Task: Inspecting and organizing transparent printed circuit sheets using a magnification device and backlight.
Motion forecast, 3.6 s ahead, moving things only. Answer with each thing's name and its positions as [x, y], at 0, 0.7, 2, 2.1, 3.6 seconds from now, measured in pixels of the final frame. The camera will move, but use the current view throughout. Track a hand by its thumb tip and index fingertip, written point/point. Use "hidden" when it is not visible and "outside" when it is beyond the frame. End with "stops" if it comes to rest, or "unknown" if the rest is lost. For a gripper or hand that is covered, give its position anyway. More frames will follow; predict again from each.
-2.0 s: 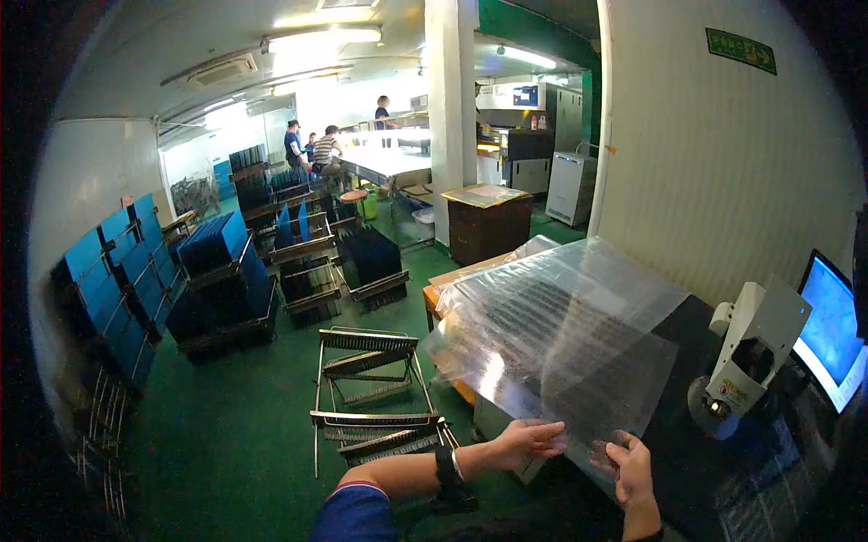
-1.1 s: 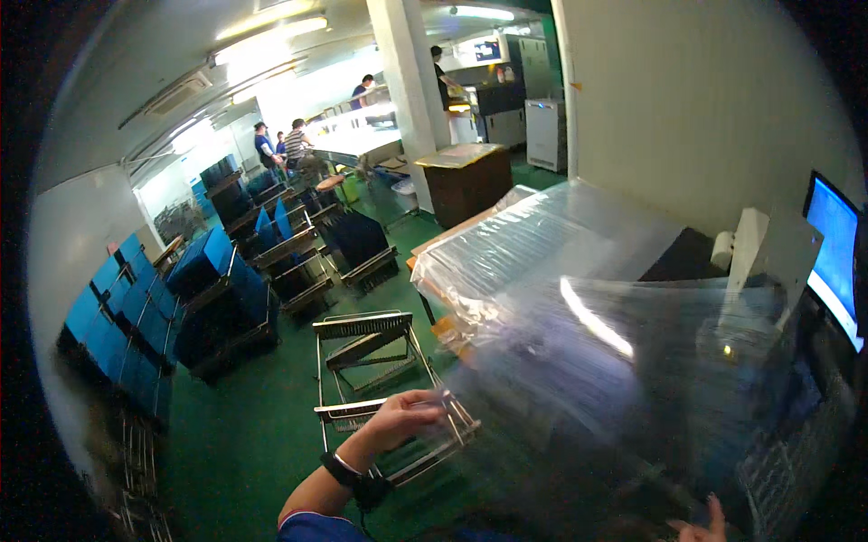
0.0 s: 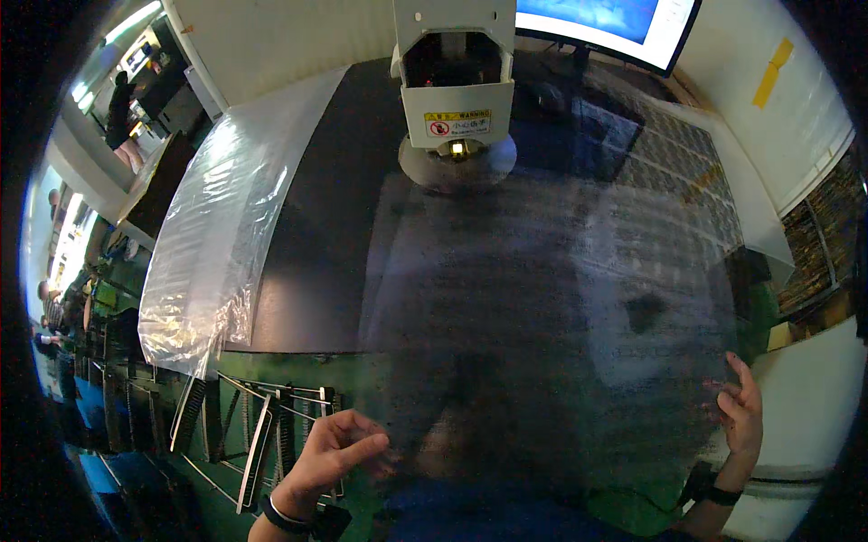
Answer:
transparent printed circuit film: [549, 325] [548, 313] [553, 309] [553, 312] [584, 315]
left hand: [384, 440]/[381, 437] [385, 420]/[379, 420] [386, 413]/[389, 419] [387, 415]/[391, 424] [419, 446]/[425, 387]
right hand: [725, 395]/[734, 353] [729, 380]/[741, 339] [730, 383]/[742, 337] [731, 385]/[742, 338] [742, 405]/[755, 352]

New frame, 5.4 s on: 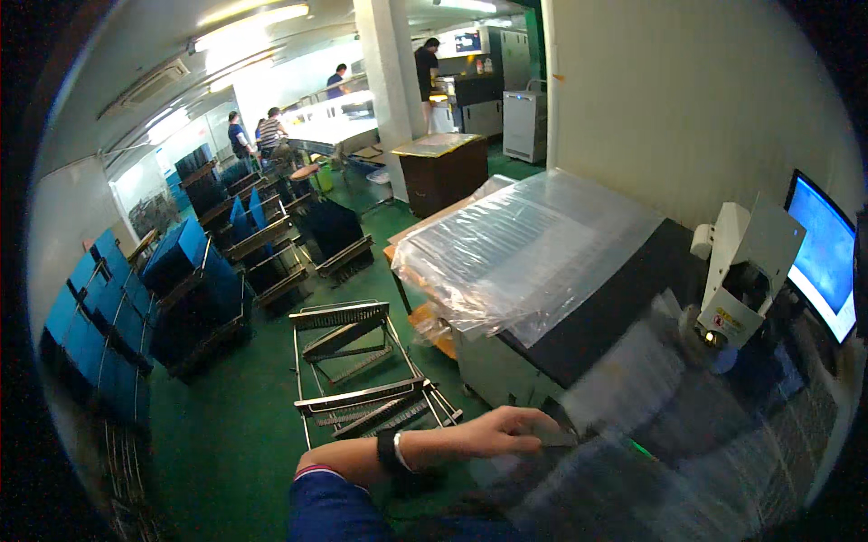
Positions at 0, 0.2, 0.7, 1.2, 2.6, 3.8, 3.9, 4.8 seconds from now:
transparent printed circuit film: [665, 440] [598, 431] [464, 261] [501, 311] [534, 354] [582, 406] [587, 404] [609, 397]
left hand: [536, 446]/[554, 429] [445, 422]/[460, 405] [385, 357]/[387, 342] [514, 399]/[518, 400] [536, 462]/[539, 473] [388, 358]/[393, 353] [395, 359]/[399, 354] [427, 356]/[427, 350]
right hand: outside outside/[679, 530] [648, 381]/[670, 352] [560, 407]/[554, 405] [557, 469]/[553, 464] outside [611, 541]/outside [634, 529]/[628, 536]

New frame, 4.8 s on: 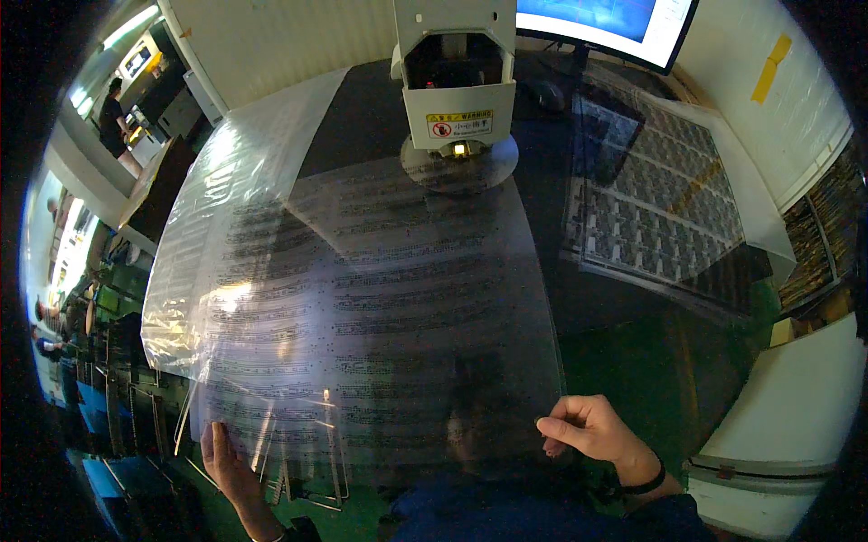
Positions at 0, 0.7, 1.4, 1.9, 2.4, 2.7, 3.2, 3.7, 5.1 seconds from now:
transparent printed circuit film: [380, 314] [379, 311] [377, 313] [374, 332] [376, 333] [377, 322] [378, 318] [377, 317] [341, 383]
left hand: [213, 427]/[215, 417] [215, 425]/[216, 416] [215, 425]/[217, 418] [214, 440]/[216, 431] [207, 442]/[208, 433] [208, 436]/[207, 427] [208, 426]/[210, 416] [211, 424]/[211, 417] [231, 485]/[219, 466]
right hand: [543, 426]/[546, 433] [543, 420]/[547, 428] [545, 413]/[545, 420] [550, 437]/[547, 423] [555, 425]/[539, 420] [552, 404]/[539, 399] [555, 392]/[541, 389] [553, 386]/[538, 384] [538, 426]/[535, 375]

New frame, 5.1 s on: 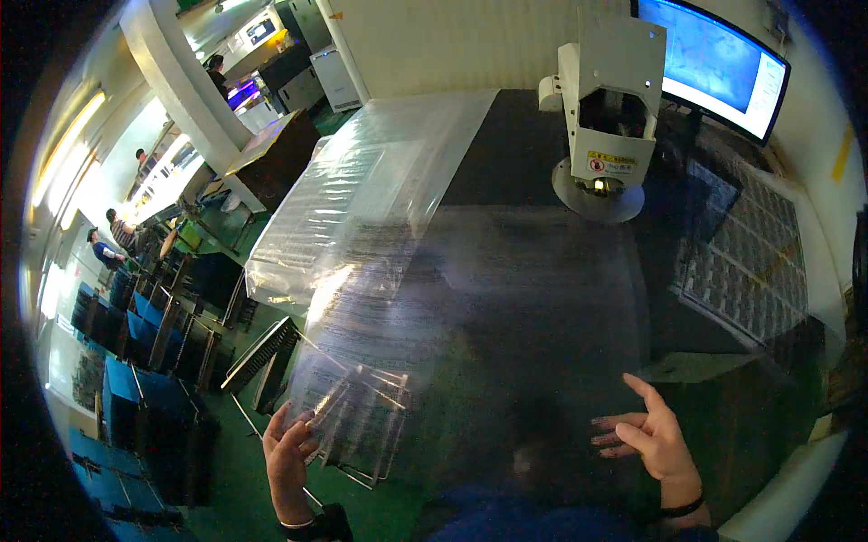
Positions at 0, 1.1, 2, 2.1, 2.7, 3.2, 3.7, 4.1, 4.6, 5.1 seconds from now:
transparent printed circuit film: [468, 352] [666, 350] [669, 338] [669, 338] [668, 336] [668, 339] [673, 350] [672, 345] [674, 339] [674, 338]
left hand: [298, 424]/[290, 404] [511, 434]/[508, 433] [519, 412]/[517, 408] [519, 412]/[517, 408] [517, 410]/[517, 407] [520, 399]/[515, 417] [524, 417]/[518, 436] [531, 403]/[523, 421] [537, 388]/[529, 407] [535, 385]/[528, 402]
right hand: [625, 424]/[629, 383] [776, 440]/[786, 416] [778, 434]/[785, 411] [778, 431]/[787, 408] [782, 428]/[789, 404] [778, 429]/[787, 406] [771, 461]/[793, 416] [775, 452]/[795, 412] stops

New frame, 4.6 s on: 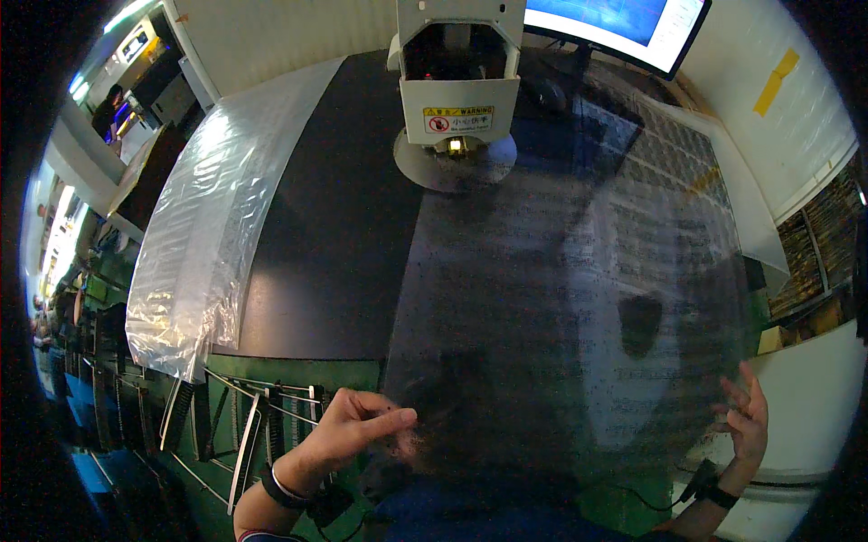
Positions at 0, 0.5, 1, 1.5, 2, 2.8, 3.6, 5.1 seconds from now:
transparent printed circuit film: [576, 321] [576, 320] [575, 320] [575, 329] [513, 351] [410, 130] [385, 3] [689, 215]
left hand: [412, 415]/[410, 434] [409, 411]/[409, 429] [408, 406]/[408, 424] [415, 409]/[420, 419] [354, 402]/[362, 379] [252, 424]/[253, 399] [182, 287]/[204, 276] [281, 355]/[262, 311]
right hand: [730, 413]/[746, 363] [731, 412]/[746, 362] [731, 409]/[745, 359] [734, 408]/[749, 357] [699, 403]/[696, 365] [669, 347]/[677, 324] [695, 238]/[700, 191] [709, 289]/[705, 272]

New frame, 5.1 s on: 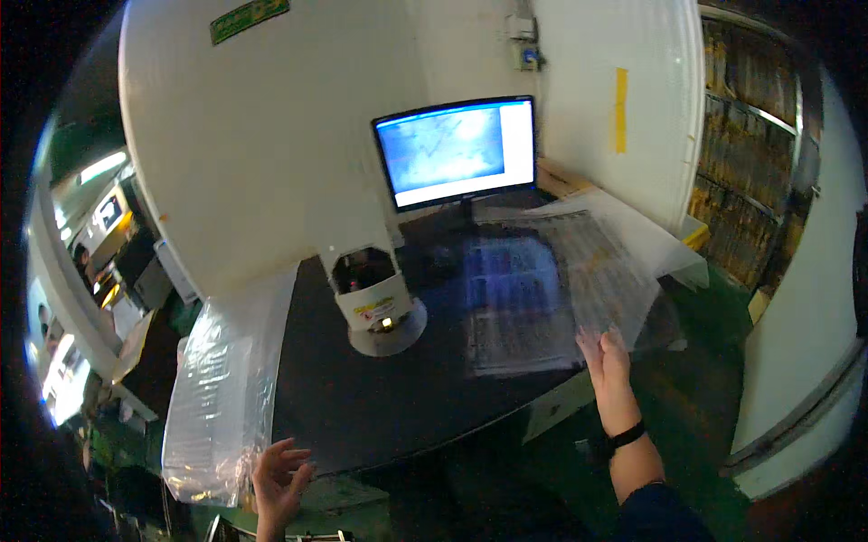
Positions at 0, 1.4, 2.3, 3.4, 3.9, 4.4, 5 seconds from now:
transparent printed circuit film: [570, 291] [514, 307] stops
dark circuit films in a clear plastic sleeve: [214, 413] [224, 439] [226, 464] [258, 420] [263, 408] [312, 370] [319, 359]
large clear plastic bag: [237, 366] [237, 366] [237, 366] [237, 366] [237, 366] [230, 408] [232, 407]
left hand: [304, 471]/[287, 446] [215, 496]/[230, 502] [206, 533]/[201, 524] [248, 469]/[246, 465] [291, 480]/[285, 472] [198, 462]/[198, 480] [234, 449]/[213, 425]
right hand: [607, 333]/[603, 322] [438, 388]/[429, 380] [438, 389]/[429, 389] [330, 470]/[316, 449] [317, 450]/[300, 443] [346, 423]/[347, 427] [349, 419]/[348, 421]

